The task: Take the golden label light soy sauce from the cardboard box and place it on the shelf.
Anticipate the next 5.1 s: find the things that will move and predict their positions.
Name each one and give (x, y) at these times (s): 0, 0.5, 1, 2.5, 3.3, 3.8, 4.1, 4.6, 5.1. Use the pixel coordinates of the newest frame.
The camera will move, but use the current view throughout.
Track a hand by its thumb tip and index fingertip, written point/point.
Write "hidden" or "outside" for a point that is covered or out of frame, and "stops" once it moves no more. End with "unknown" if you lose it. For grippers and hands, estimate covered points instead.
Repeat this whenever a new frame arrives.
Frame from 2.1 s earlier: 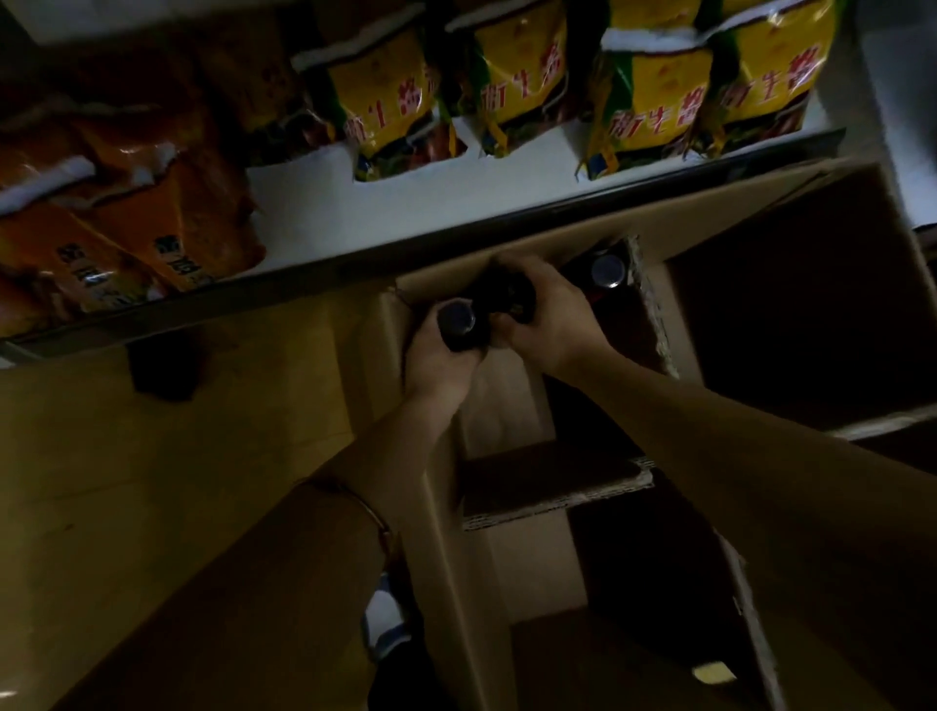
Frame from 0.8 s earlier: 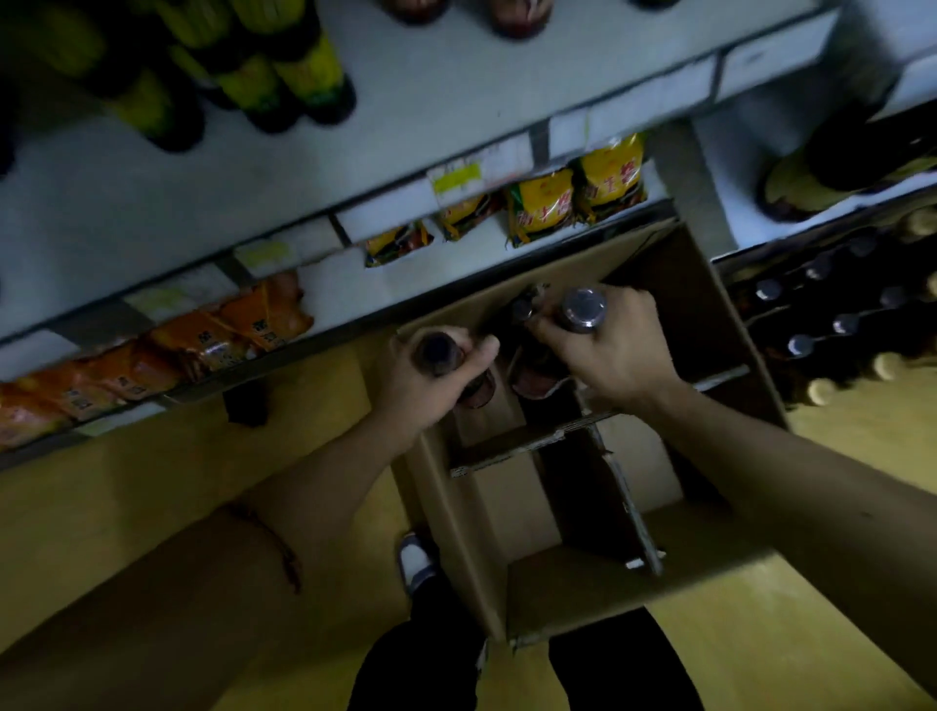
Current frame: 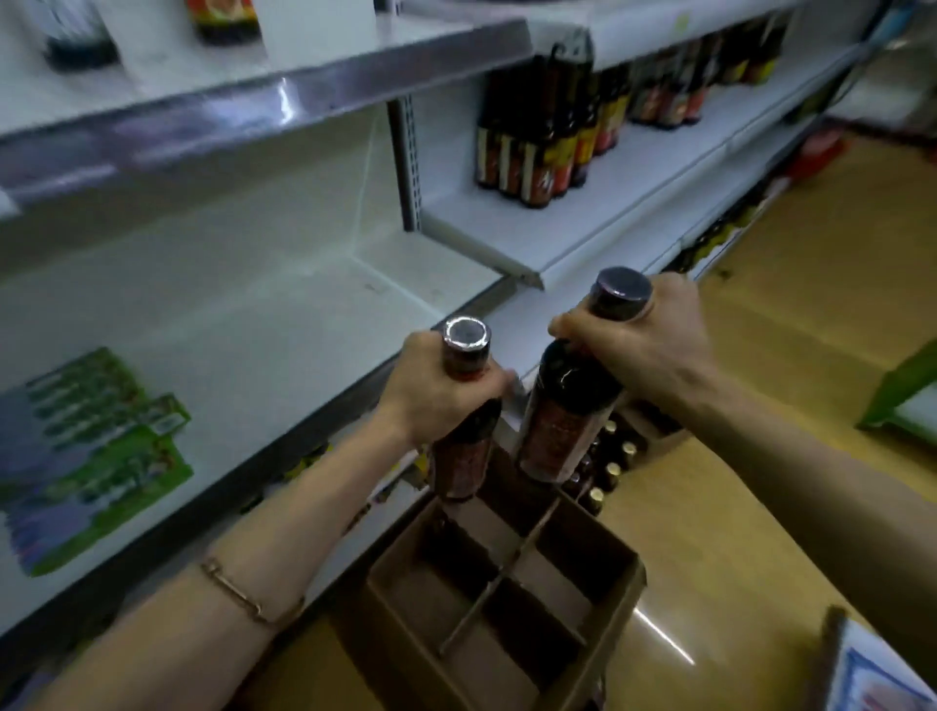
dark soy sauce bottle with red and white label: (464, 425) (700, 316) outside outside outside outside outside outside outside
dark soy sauce bottle with red and white label: (574, 388) outside outside outside outside outside outside outside outside
left hand: (519, 369)/(489, 387) (926, 172)/(936, 179) outside outside outside outside outside outside outside
right hand: (552, 313)/(582, 326) outside unknown

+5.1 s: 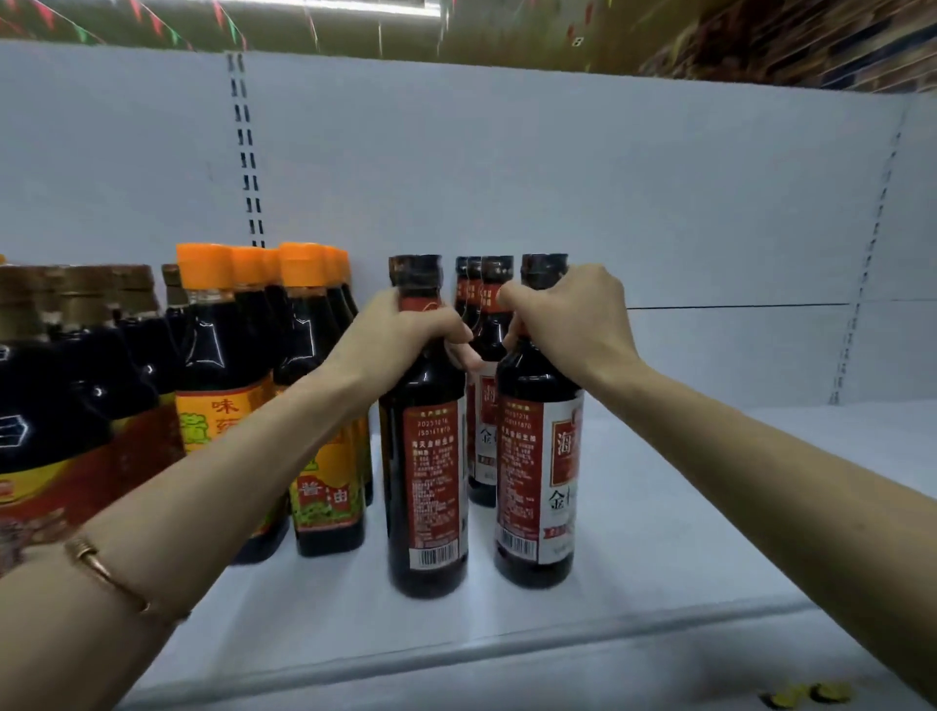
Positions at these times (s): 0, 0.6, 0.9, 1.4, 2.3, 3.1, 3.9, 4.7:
dark soy sauce bottle with red and white label: (539, 430) (534, 418) (548, 420) (570, 432) (542, 417) (591, 440) hidden hidden
left hand: (465, 330)/(469, 350) (470, 297)/(431, 267) (453, 292)/(429, 272) (483, 449)/(365, 363) (455, 456)/(395, 383) (437, 478)/(404, 439) unknown
right hand: (502, 289)/(509, 332) (494, 275)/(498, 300) (501, 281)/(500, 298) (507, 384)/(513, 324) (482, 386)/(518, 318) (487, 437)/(531, 323) unknown

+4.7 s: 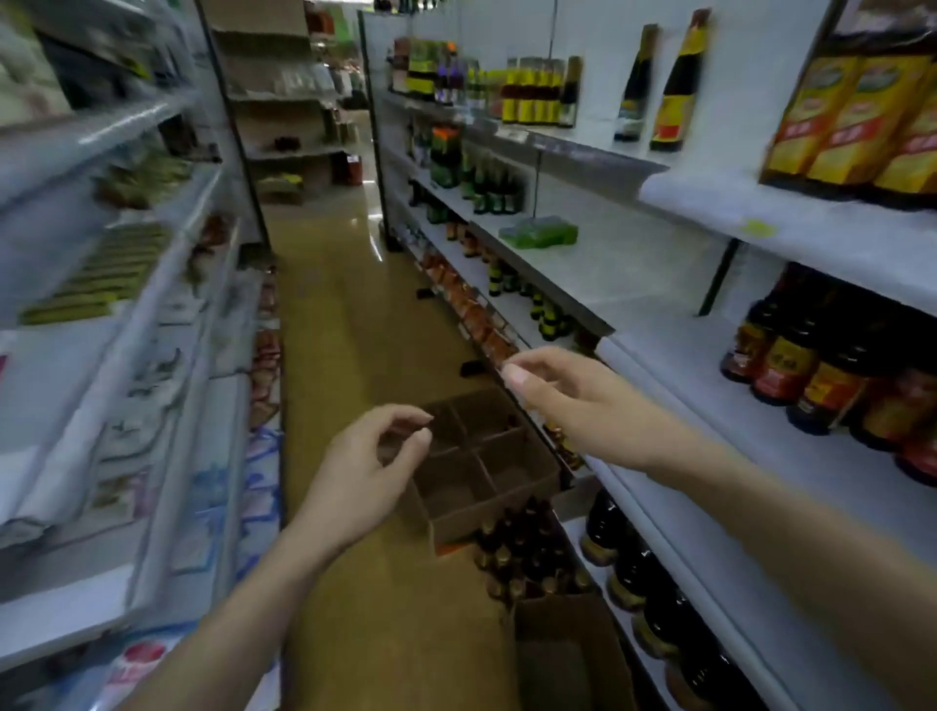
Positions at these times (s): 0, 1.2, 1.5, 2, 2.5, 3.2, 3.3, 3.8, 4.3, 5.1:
dark soy sauce bottle with red and white label: hidden hidden hidden hidden hidden (502, 402) (502, 402) (509, 423) (497, 405) (498, 280)
left hand: (430, 430)/(439, 422) (370, 221)/(375, 220) (407, 227)/(411, 223) (474, 224)/(481, 227) (499, 279)/(503, 283) (483, 390)/(495, 391) (481, 396)/(493, 396) (485, 418)/(499, 418) (483, 404)/(502, 402) (479, 305)/(509, 307)
right hand: (503, 362)/(493, 360) (385, 185)/(398, 199) (415, 181)/(427, 197) (471, 196)/(489, 211) (497, 266)/(508, 281) (497, 393)/(511, 402) (500, 399)/(516, 409) (508, 416)/(520, 426) (501, 400)/(510, 413) (504, 257)/(500, 266)

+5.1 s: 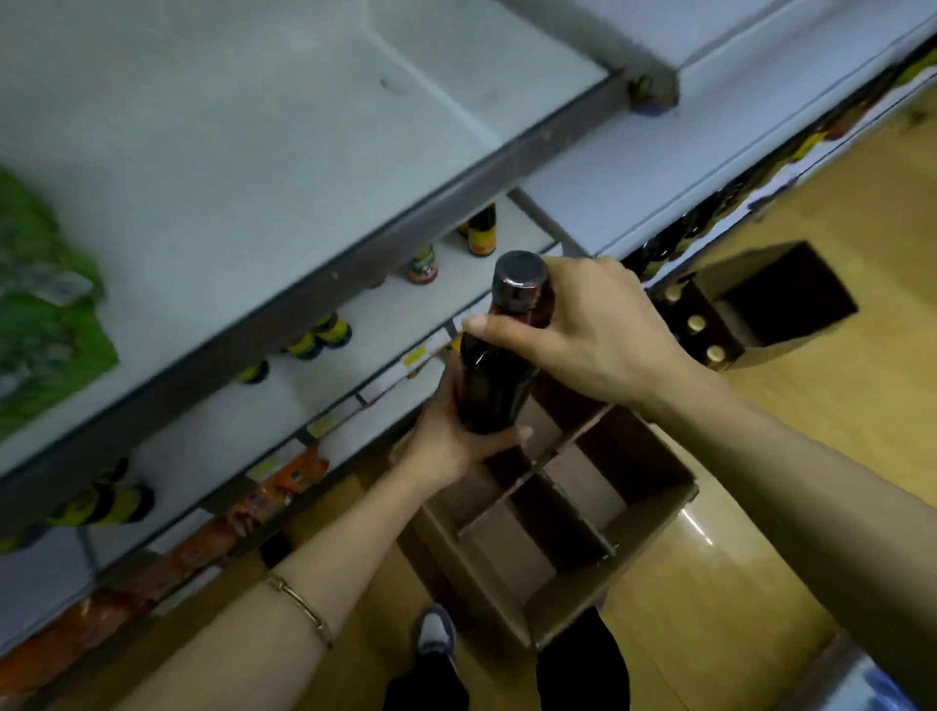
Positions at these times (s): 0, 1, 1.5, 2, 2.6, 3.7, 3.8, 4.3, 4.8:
dark soy sauce bottle with red and white label: (501, 359) hidden hidden hidden hidden hidden hidden outside outside

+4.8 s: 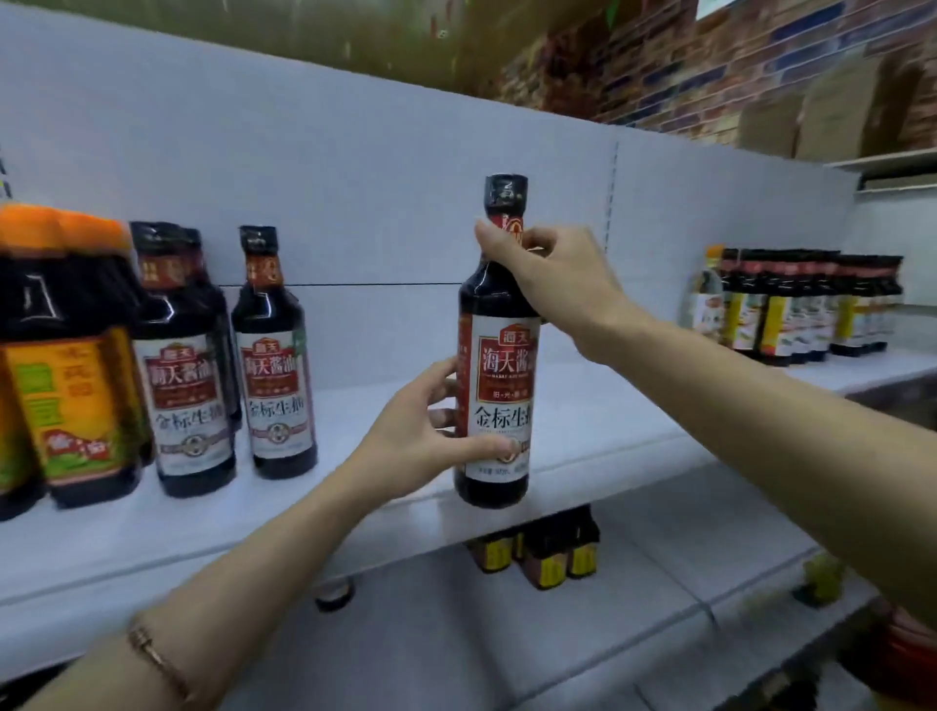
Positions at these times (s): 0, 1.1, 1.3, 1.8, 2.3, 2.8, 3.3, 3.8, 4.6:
dark soy sauce bottle with red and white label: (498, 352) (372, 326) (364, 324) (349, 321) (347, 319) (376, 305) (376, 305) hidden hidden
left hand: (513, 449)/(490, 365) (387, 373)/(349, 357) (373, 370)/(347, 356) (357, 365)/(329, 357) (353, 364)/(326, 356) (393, 373)/(370, 359) (344, 451)/(334, 432) unknown
right hand: (475, 219)/(489, 272) (361, 275)/(356, 278) (352, 277)/(347, 276) (334, 276)/(335, 278) (334, 274)/(341, 278) (386, 304)/(375, 293) (377, 342)/(318, 331) unknown

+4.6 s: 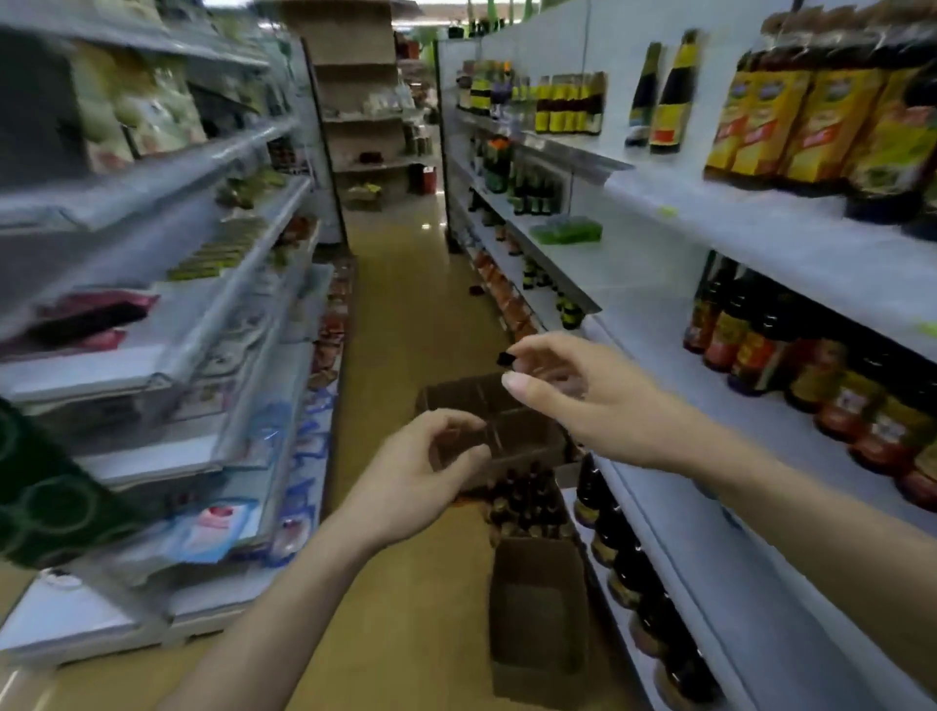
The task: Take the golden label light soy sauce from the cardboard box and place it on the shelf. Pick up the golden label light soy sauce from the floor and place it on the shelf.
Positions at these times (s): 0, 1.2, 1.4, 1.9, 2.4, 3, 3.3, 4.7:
dark soy sauce bottle with red and white label: hidden hidden hidden (505, 445) (505, 445) (507, 473) (509, 477) (516, 346)
dark soy sauce bottle with red and white label: hidden hidden hidden (514, 479) (514, 479) (515, 495) (515, 500) (533, 376)
left hand: (489, 446)/(493, 422) (433, 324)/(439, 318) (463, 335)/(468, 328) (504, 395)/(511, 393) (503, 457)/(514, 453) (501, 486)/(515, 482) (508, 493)/(520, 490) (534, 363)/(530, 371)
right hand: (500, 371)/(496, 344) (445, 285)/(455, 290) (480, 306)/(489, 309) (525, 380)/(534, 384) (513, 454)/(523, 455) (509, 502)/(519, 489) (504, 499)/(516, 492) (541, 365)/(544, 383)

